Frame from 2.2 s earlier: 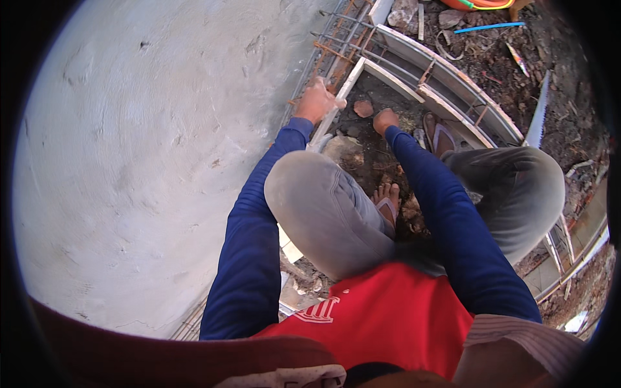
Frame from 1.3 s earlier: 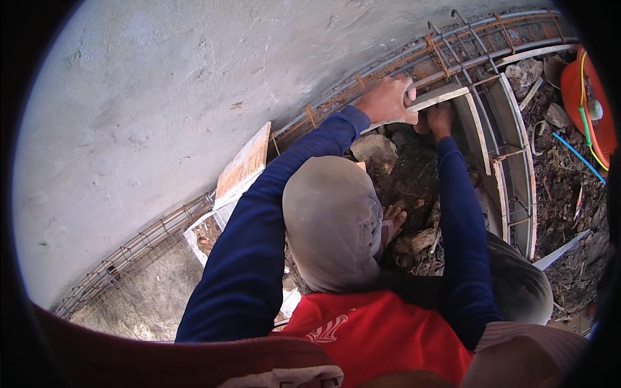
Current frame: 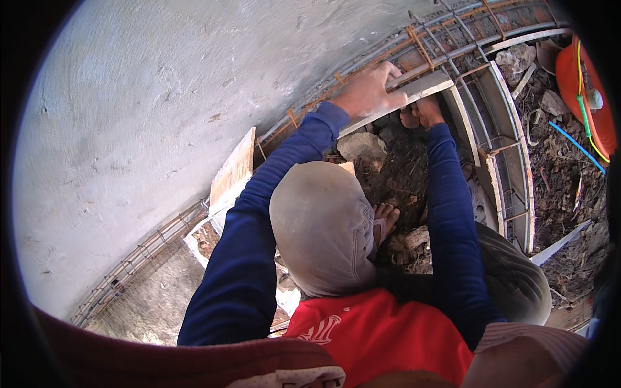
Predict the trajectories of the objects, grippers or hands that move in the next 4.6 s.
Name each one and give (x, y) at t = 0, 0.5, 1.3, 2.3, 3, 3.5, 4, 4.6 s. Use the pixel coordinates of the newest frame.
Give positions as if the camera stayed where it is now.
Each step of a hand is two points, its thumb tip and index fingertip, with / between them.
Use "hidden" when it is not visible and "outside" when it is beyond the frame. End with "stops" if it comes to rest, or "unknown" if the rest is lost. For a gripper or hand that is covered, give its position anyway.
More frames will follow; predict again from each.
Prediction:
left hand: (397, 97)/(392, 77) (400, 75)/(392, 74) (399, 72)/(396, 75) (400, 75)/(395, 73) (392, 71)/(397, 74) (376, 41)/(374, 58) (378, 53)/(376, 61) (364, 52)/(364, 63)
right hand: (412, 88)/(409, 93) (411, 91)/(408, 92) (411, 105)/(409, 114) (423, 103)/(425, 101) (419, 101)/(419, 97) (415, 97)/(420, 95) (412, 97)/(416, 93) (404, 96)/(407, 96)

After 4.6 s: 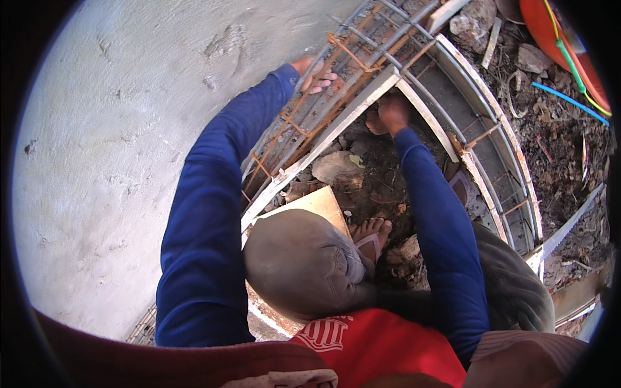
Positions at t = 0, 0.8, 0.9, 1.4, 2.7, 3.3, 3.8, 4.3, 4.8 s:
left hand: (327, 60)/(332, 71) (298, 68)/(307, 75) (303, 68)/(313, 75) (291, 71)/(301, 75) (299, 65)/(308, 54) (317, 49)/(324, 51) (311, 57)/(305, 57) (287, 45)/(284, 42) (291, 74)/(292, 71)
right hand: (383, 94)/(388, 93) (376, 108)/(375, 106) (380, 108)/(379, 106) (365, 115)/(372, 114) (403, 138)/(407, 140) (425, 169)/(430, 170) (424, 147)/(430, 137) (427, 154)/(431, 145) (379, 124)/(379, 130)

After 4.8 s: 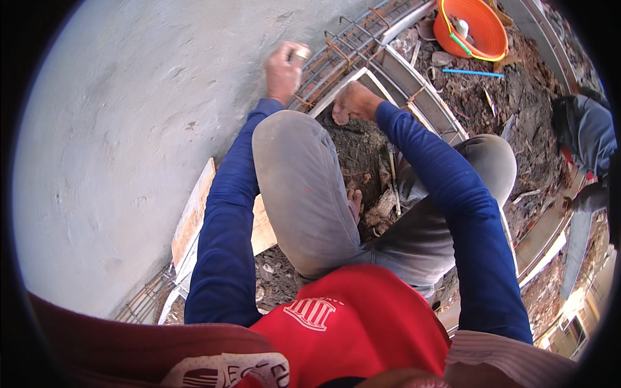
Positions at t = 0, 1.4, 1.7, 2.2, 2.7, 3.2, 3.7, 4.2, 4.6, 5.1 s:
left hand: (298, 56)/(297, 56) (326, 88)/(317, 74) (332, 83)/(323, 70) (313, 76)/(299, 65) (313, 87)/(310, 89) (308, 84)/(305, 84) (309, 72)/(306, 75) (302, 86)/(287, 82) (309, 87)/(299, 77) (299, 72)/(302, 76)
right hand: (337, 111)/(338, 115) (323, 69)/(332, 69) (332, 82)/(338, 81) (330, 82)/(337, 82) (323, 65)/(327, 63) (298, 59)/(298, 62) (343, 58)/(352, 59) (340, 44)/(355, 45) (395, 16)/(407, 19) (417, 22)/(428, 35)

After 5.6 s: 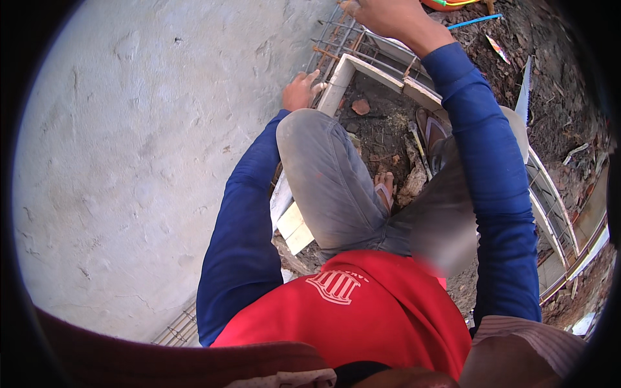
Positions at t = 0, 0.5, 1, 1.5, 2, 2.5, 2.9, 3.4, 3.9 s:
claw hammer with yellow handle: (420, 150) (420, 150) (420, 150) (420, 150) (420, 150) (420, 150) (420, 145) (431, 144) (489, 112)
left hand: (323, 86)/(317, 76) (311, 82)/(304, 82) (323, 129)/(307, 117) (323, 131)/(315, 128) (318, 128)/(316, 128) (367, 101)/(372, 106) (368, 77)/(398, 86) (381, 77)/(387, 81) (372, 69)/(372, 70)
right hand: (356, 5)/(374, 9) (351, 5)/(371, 7) (391, 55)/(403, 47) (403, 76)/(409, 71) (404, 79)/(408, 73) (398, 100)/(403, 94) (422, 154)/(429, 149) (428, 151)/(434, 154) (485, 106)/(481, 111)

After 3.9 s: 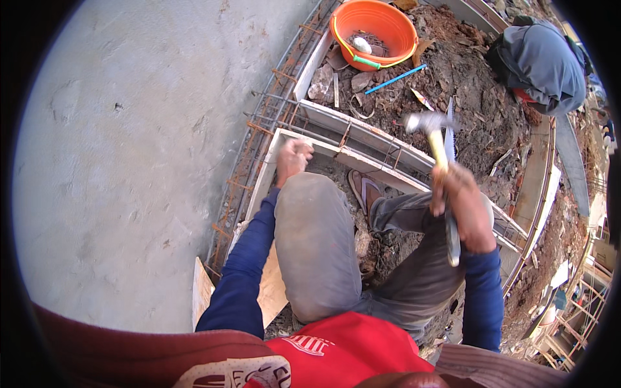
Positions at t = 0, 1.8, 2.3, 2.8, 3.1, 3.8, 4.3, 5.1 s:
claw hammer with yellow handle: (443, 175) (384, 220) (406, 220) (402, 163) (437, 143) (464, 214) (444, 237) (371, 251)
light wooden plank: (272, 286) (272, 286) (279, 279) (358, 338) (349, 312) (339, 282) stops
left hand: (306, 141)/(306, 142) (321, 51)/(317, 51) (293, 260)/(290, 254) (263, 315)/(257, 316) (255, 309)/(256, 313) (196, 228)/(207, 230) (299, 113)/(297, 103) (304, 135)/(297, 136)
right hand: (437, 169)/(433, 175) (382, 197)/(381, 203) (392, 196)/(393, 202) (391, 146)/(394, 154) (419, 106)/(417, 121) (455, 173)/(451, 183) (440, 191)/(434, 172) (367, 209)/(363, 213)

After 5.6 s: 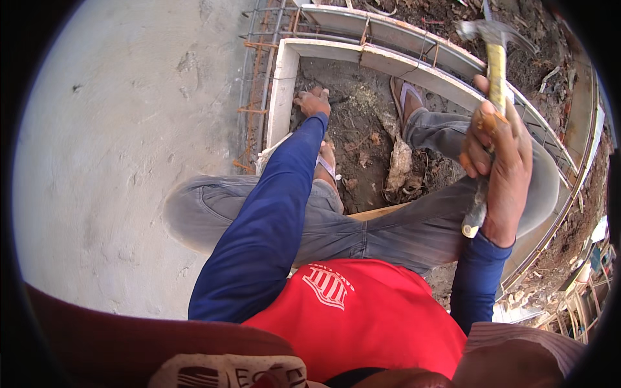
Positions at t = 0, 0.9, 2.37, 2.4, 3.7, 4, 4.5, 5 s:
claw hammer with yellow handle: (493, 116) (391, 44) (381, 65) (382, 71) (385, 93) stops
small reddish brick piece: (301, 100) (356, 76) (355, 69) (355, 70) (356, 70) (356, 69) (358, 72) (362, 74)
left hand: (327, 94)/(306, 97) (367, 82)/(351, 73) (372, 71)/(363, 66) (371, 71)/(361, 66) (370, 72)/(357, 71) (370, 74)/(357, 76) (370, 72)/(359, 77) (371, 79)/(363, 75)
right hand: (493, 107)/(477, 81) (381, 58)/(391, 55) (367, 70)/(379, 73) (368, 80)/(380, 85) (384, 77)/(389, 83) (384, 75)/(390, 80) (386, 76)/(385, 75) (387, 76)/(391, 79)

